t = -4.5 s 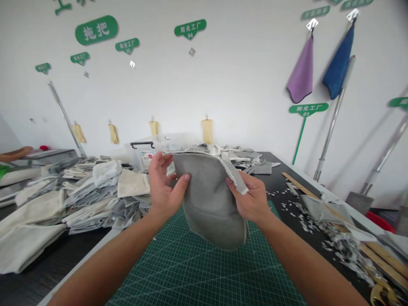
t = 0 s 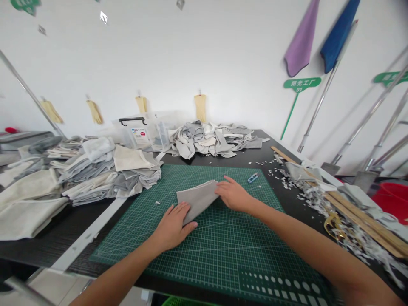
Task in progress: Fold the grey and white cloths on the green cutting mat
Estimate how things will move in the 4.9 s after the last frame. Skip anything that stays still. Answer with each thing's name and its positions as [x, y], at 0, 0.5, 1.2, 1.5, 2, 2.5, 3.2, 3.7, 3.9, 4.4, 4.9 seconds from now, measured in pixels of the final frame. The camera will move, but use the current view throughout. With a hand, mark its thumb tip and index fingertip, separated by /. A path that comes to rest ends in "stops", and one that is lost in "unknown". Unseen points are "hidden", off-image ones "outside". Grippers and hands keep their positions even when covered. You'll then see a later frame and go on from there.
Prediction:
grey cloth: [198, 199] [202, 170] [213, 185] [201, 165] [180, 151] [194, 156] [195, 173] [192, 174] [194, 164] [196, 158] [191, 123]
left hand: [194, 222]/[192, 205] [204, 169]/[204, 156] [208, 180]/[209, 176] [204, 214]/[207, 207] [192, 177]/[189, 158] [188, 156]/[186, 155] [192, 164]/[194, 162] [193, 162]/[195, 162] [197, 160]/[201, 155] [208, 166]/[206, 164] [213, 186]/[198, 161]
right hand: [221, 194]/[215, 194] [203, 166]/[200, 166] [189, 157]/[196, 156] [199, 125]/[203, 128] [203, 108]/[205, 120] [198, 141]/[199, 109] [200, 170]/[196, 155] [204, 164]/[206, 160] [205, 157]/[204, 159] [201, 142]/[197, 144] [221, 104]/[219, 108]

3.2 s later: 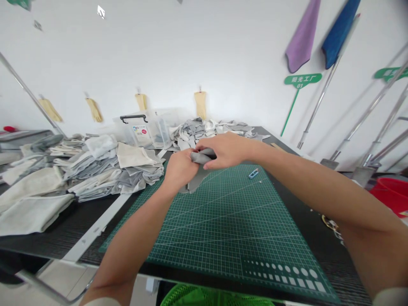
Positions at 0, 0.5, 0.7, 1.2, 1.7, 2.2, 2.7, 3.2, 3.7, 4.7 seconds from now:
grey cloth: [200, 167] [196, 169] [199, 159] [202, 153] [197, 119] [199, 131] [217, 196] [216, 192] [217, 197] [220, 191]
left hand: [196, 159]/[198, 157] [197, 157]/[200, 157] [201, 155]/[205, 150] [212, 161]/[210, 159] [216, 180]/[201, 157] [194, 159]/[187, 151] [200, 194]/[199, 199] [214, 202]/[214, 190] [215, 196]/[210, 183] [205, 181]/[200, 182]
right hand: [205, 164]/[201, 151] [209, 159]/[209, 156] [210, 152]/[208, 154] [207, 137]/[202, 139] [226, 100]/[224, 104] [228, 118]/[224, 122] [232, 181]/[232, 186] [222, 200]/[217, 191] [218, 209]/[223, 190] [223, 200]/[231, 185]

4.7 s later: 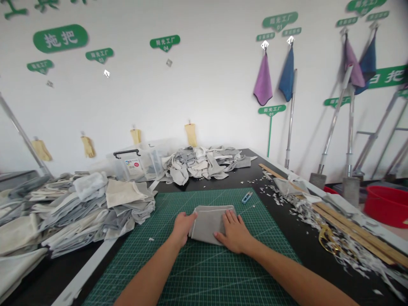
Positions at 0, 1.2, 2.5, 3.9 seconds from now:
grey cloth: [210, 224] [165, 184] [86, 186] [87, 184]
left hand: [197, 213]/[193, 215] [153, 187]/[156, 186] [102, 194]/[87, 192] [188, 177]/[180, 164]
right hand: [216, 233]/[224, 214] [218, 231]/[221, 220] [218, 231]/[221, 220] [217, 232]/[214, 217]

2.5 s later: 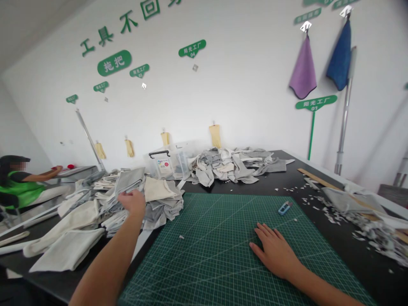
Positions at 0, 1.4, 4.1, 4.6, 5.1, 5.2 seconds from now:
light grey cloth with curled edges: hidden [215, 185] [241, 233] [221, 234] [214, 235] [222, 236]
left hand: [143, 189]/[132, 186] [216, 179]/[209, 165] [230, 218]/[230, 211] [213, 204]/[212, 202] [247, 253]/[250, 240] [256, 268]/[258, 252]
right hand: [252, 243]/[254, 230] [252, 244]/[248, 226] [256, 183]/[246, 182] unknown

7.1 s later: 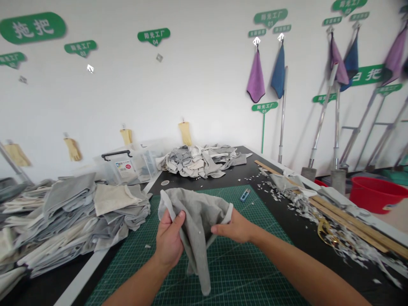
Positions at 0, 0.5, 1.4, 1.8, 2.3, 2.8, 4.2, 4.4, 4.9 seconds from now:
light grey cloth with curled edges: [198, 225] [203, 219] [198, 208] [206, 226] [214, 237] [209, 233] [205, 232] stops
left hand: [182, 210]/[182, 199] [179, 210]/[181, 205] [162, 207]/[153, 191] [165, 212]/[168, 204] [197, 224]/[196, 211] [187, 217]/[181, 206] [193, 222]/[197, 217] [201, 226]/[199, 224] [194, 216]/[195, 219]
right hand: [213, 227]/[204, 204] [225, 204]/[217, 202] [237, 191]/[230, 191] [240, 195]/[232, 188] [229, 211]/[223, 203] [231, 218]/[230, 208] [210, 244]/[210, 225] stops

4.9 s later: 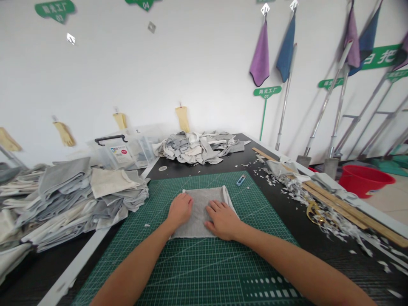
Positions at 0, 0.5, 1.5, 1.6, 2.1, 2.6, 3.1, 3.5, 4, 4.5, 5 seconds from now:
light grey cloth with curled edges: [201, 212] [200, 212] [199, 214] [198, 214] [198, 214] [197, 215] [201, 213] [211, 217] [218, 216] [220, 212] [220, 213]
left hand: [191, 199]/[192, 201] [163, 190]/[162, 191] [184, 193]/[183, 195] [182, 194]/[181, 197] [184, 200]/[181, 198] [177, 198]/[177, 201] [182, 192]/[183, 191] [214, 188]/[210, 185] [215, 188]/[208, 184] [204, 189]/[203, 184] [207, 193]/[200, 184]
right hand: [206, 223]/[206, 208] [206, 223]/[206, 209] [205, 225]/[205, 210] [206, 223]/[205, 209] [206, 223]/[206, 209] [205, 224]/[205, 210] [206, 222]/[207, 212] [215, 199]/[210, 202] [220, 202]/[221, 201] [224, 198]/[230, 198] [223, 200]/[226, 199]

